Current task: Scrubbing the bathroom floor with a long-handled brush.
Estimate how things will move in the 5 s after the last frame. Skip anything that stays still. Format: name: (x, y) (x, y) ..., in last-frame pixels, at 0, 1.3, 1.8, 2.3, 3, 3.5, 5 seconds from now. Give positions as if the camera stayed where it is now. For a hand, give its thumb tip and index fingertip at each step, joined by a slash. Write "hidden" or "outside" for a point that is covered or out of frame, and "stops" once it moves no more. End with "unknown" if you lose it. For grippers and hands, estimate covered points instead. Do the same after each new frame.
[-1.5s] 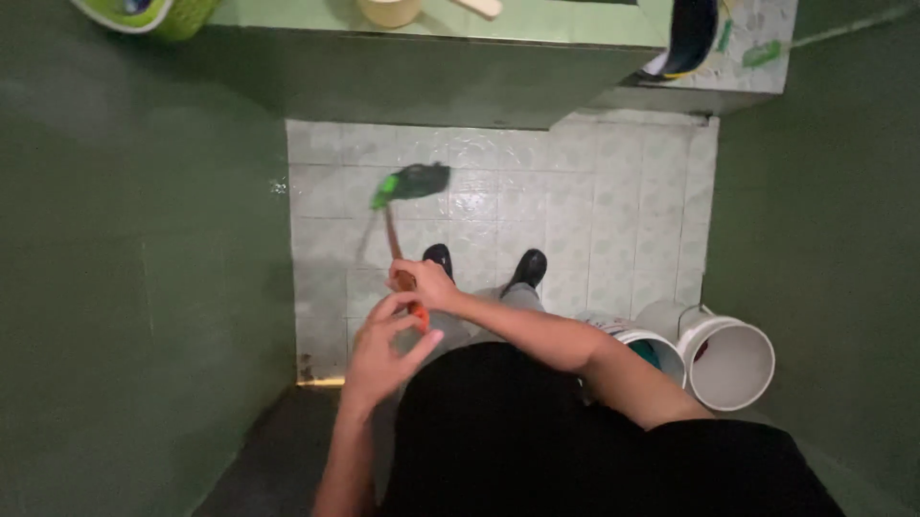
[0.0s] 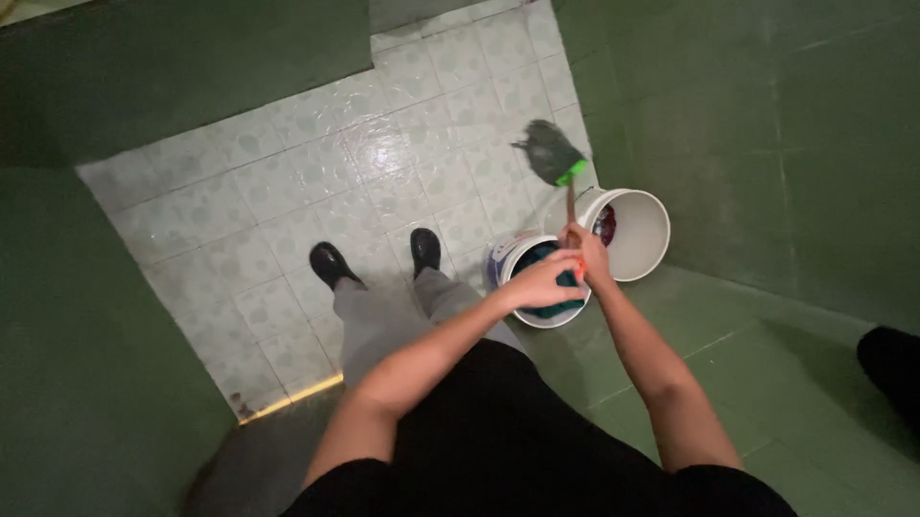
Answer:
long-handled mop with green clamp and dark strands: (571, 201) (130, 340) (286, 260) (500, 203) (358, 200) (100, 310) (101, 373)
left hand: (582, 298)/(577, 283) (275, 345)/(265, 343) (427, 321)/(425, 314) (539, 326)/(532, 310) (342, 293)/(327, 287) (206, 403)/(191, 401) (160, 345)/(163, 337)
right hand: (562, 239)/(563, 233) (209, 341)/(215, 335) (354, 294)/(360, 286) (504, 247)/(511, 244) (352, 228)/(360, 228) (178, 340)/(182, 331) (186, 343)/(183, 343)

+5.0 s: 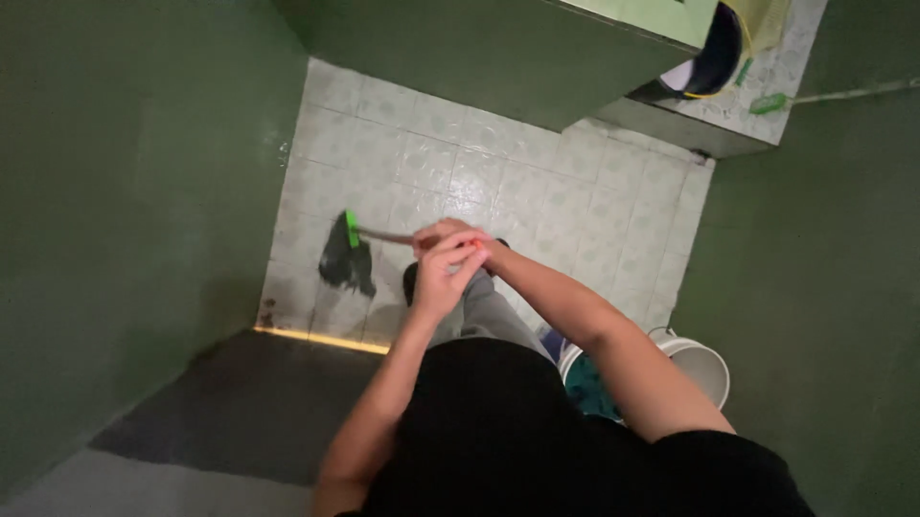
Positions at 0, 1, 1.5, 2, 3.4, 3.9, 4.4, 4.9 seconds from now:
long-handled mop with green clamp and dark strands: (385, 237) (670, 210) (590, 203) (437, 122) (503, 114) (322, 53) (363, 67) (569, 151)
left hand: (481, 250)/(482, 245) (625, 219)/(631, 205) (530, 187)/(535, 192) (406, 134)/(401, 147) (437, 113)/(415, 125) (408, 140)/(374, 148) (460, 175)/(444, 176) (605, 289)/(596, 283)
right hand: (423, 251)/(420, 249) (606, 224)/(607, 222) (523, 205)/(524, 202) (383, 158)/(383, 148) (430, 117)/(442, 131) (318, 118)/(327, 117) (366, 135)/(374, 128) (543, 205)/(551, 205)

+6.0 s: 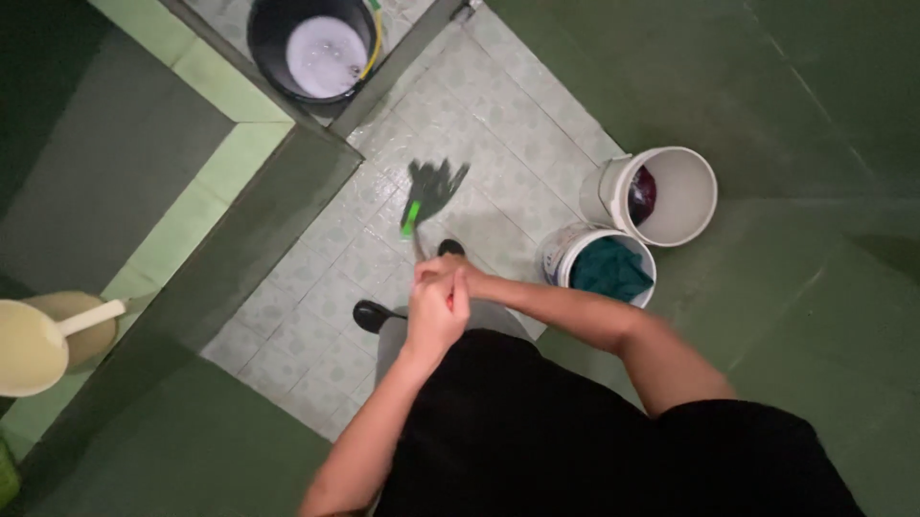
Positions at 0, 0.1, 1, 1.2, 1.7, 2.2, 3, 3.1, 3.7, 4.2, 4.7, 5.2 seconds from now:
long-handled mop with green clamp and dark strands: (418, 244) (383, 267) (454, 254) (514, 212) (615, 171) (613, 274) (543, 344) (561, 316) (684, 56) (680, 152) (614, 385) (549, 434)
left hand: (461, 272)/(459, 290) (441, 272)/(438, 291) (552, 283)/(556, 276) (600, 286)/(606, 279) (604, 259)/(610, 253) (610, 270)/(623, 270) (570, 296)/(561, 304) (590, 267)/(580, 274) (631, 135)/(631, 141) (594, 233)/(602, 230) (573, 403)/(579, 406) (553, 407)/(551, 415)
right hand: (424, 290)/(419, 281) (406, 304)/(395, 293) (475, 278)/(479, 274) (522, 253)/(527, 246) (580, 210)/(590, 211) (558, 265)/(566, 268) (529, 291)/(532, 292) (545, 264)/(549, 263) (601, 80)/(605, 94) (583, 177)/(592, 188) (553, 348)/(552, 359) (520, 375)/(527, 381)

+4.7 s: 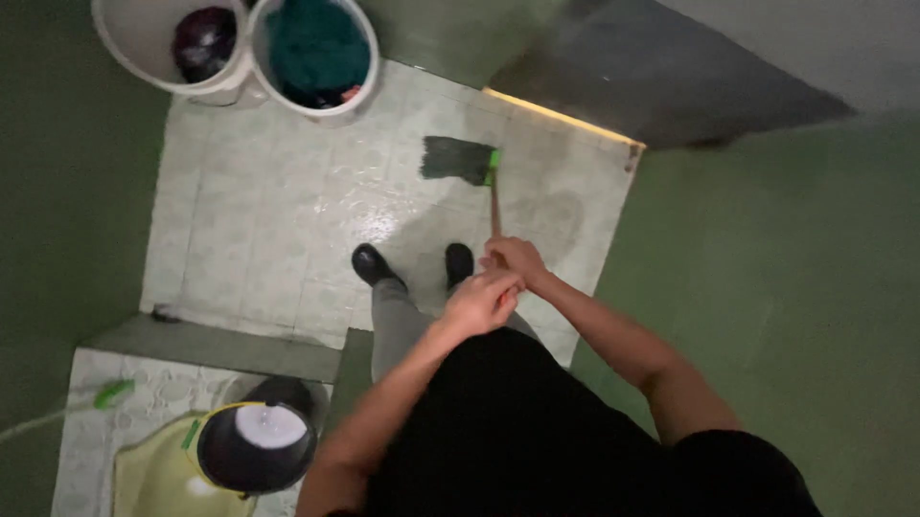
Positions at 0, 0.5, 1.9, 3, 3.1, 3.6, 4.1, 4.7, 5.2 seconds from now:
long-handled mop with green clamp and dark strands: (494, 207) (583, 220) (161, 294) (556, 254) (548, 251) (413, 257) (273, 301) (425, 279) (604, 310)
left hand: (513, 291)/(516, 283) (542, 253)/(551, 253) (260, 349)/(252, 350) (490, 262)/(482, 259) (477, 258)/(471, 256) (369, 329)/(357, 338) (403, 378)/(382, 369) (566, 362)/(569, 357) (622, 368)/(618, 388)
right hand: (481, 263)/(493, 260) (531, 252)/(536, 240) (235, 361)/(243, 344) (504, 264)/(508, 261) (493, 258)/(496, 255) (357, 288)/(371, 285) (302, 335)/(303, 325) (479, 326)/(477, 317) (584, 342)/(583, 333)

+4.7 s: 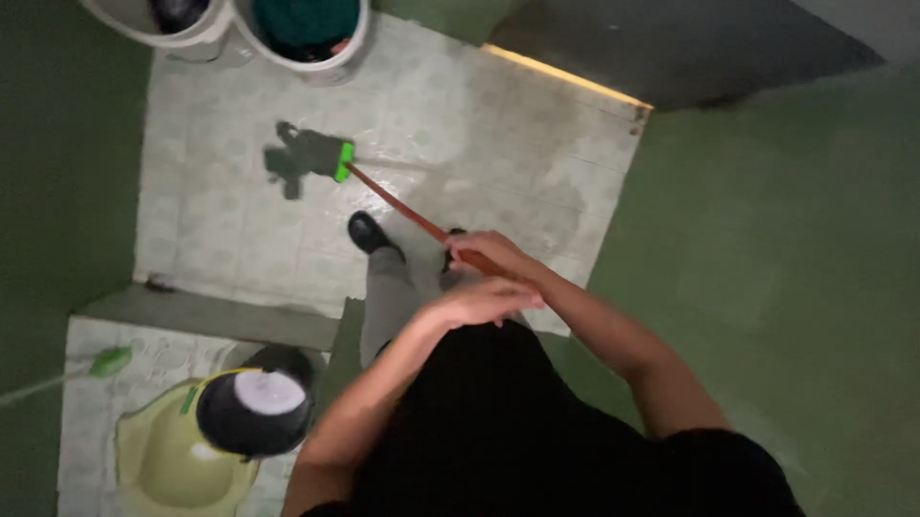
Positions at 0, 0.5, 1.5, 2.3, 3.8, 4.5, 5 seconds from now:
long-handled mop with green clamp and dark strands: (401, 205) (585, 260) (337, 222) (317, 203) (373, 217) (334, 183) (513, 259)
left hand: (531, 299)/(537, 299) (588, 311)/(583, 334) (337, 301)/(308, 306) (397, 266)/(394, 281) (343, 272)/(316, 269) (375, 228)/(367, 237) (452, 234)/(446, 239)
right hand: (455, 263)/(454, 255) (565, 297)/(566, 289) (327, 257)/(337, 244) (351, 238)/(351, 235) (351, 242)/(353, 226) (373, 222)/(368, 210) (475, 254)/(477, 242)

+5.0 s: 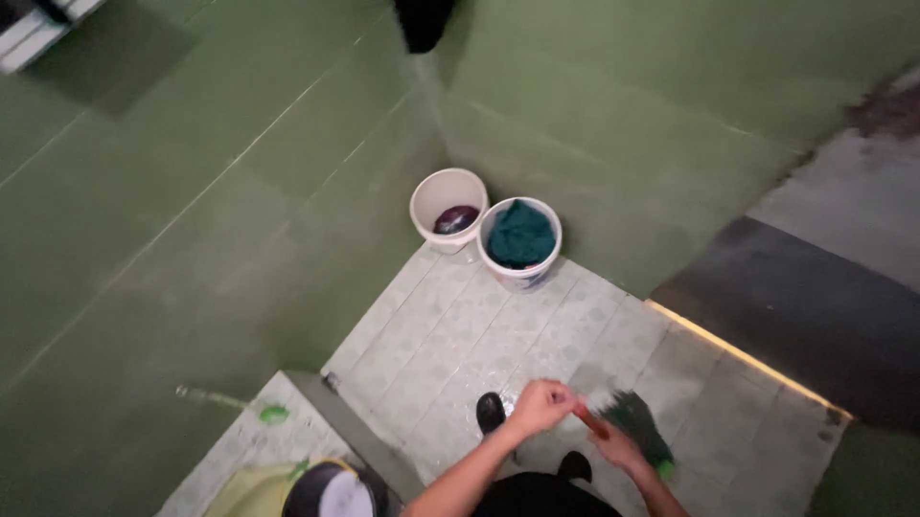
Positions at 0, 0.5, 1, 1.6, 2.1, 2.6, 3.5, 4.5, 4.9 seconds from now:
long-handled mop with green clamp and dark strands: (630, 442) (637, 469) (547, 323) (540, 288) (678, 390) (713, 457) (437, 302) (719, 398) (743, 439)
left hand: (580, 401)/(572, 405) (584, 400)/(578, 400) (538, 326)/(519, 321) (601, 328)/(586, 330) (645, 345)/(640, 354) (649, 392)/(636, 395) (513, 393)/(500, 388) (737, 404)/(721, 409) (706, 400)/(688, 401)
right hand: (585, 431)/(587, 419) (586, 431)/(593, 442) (515, 329)/(520, 322) (542, 314)/(542, 312) (626, 384)/(628, 381) (632, 415)/(644, 426) (451, 354)/(453, 350) (692, 430)/(682, 418) (673, 428)/(669, 420)

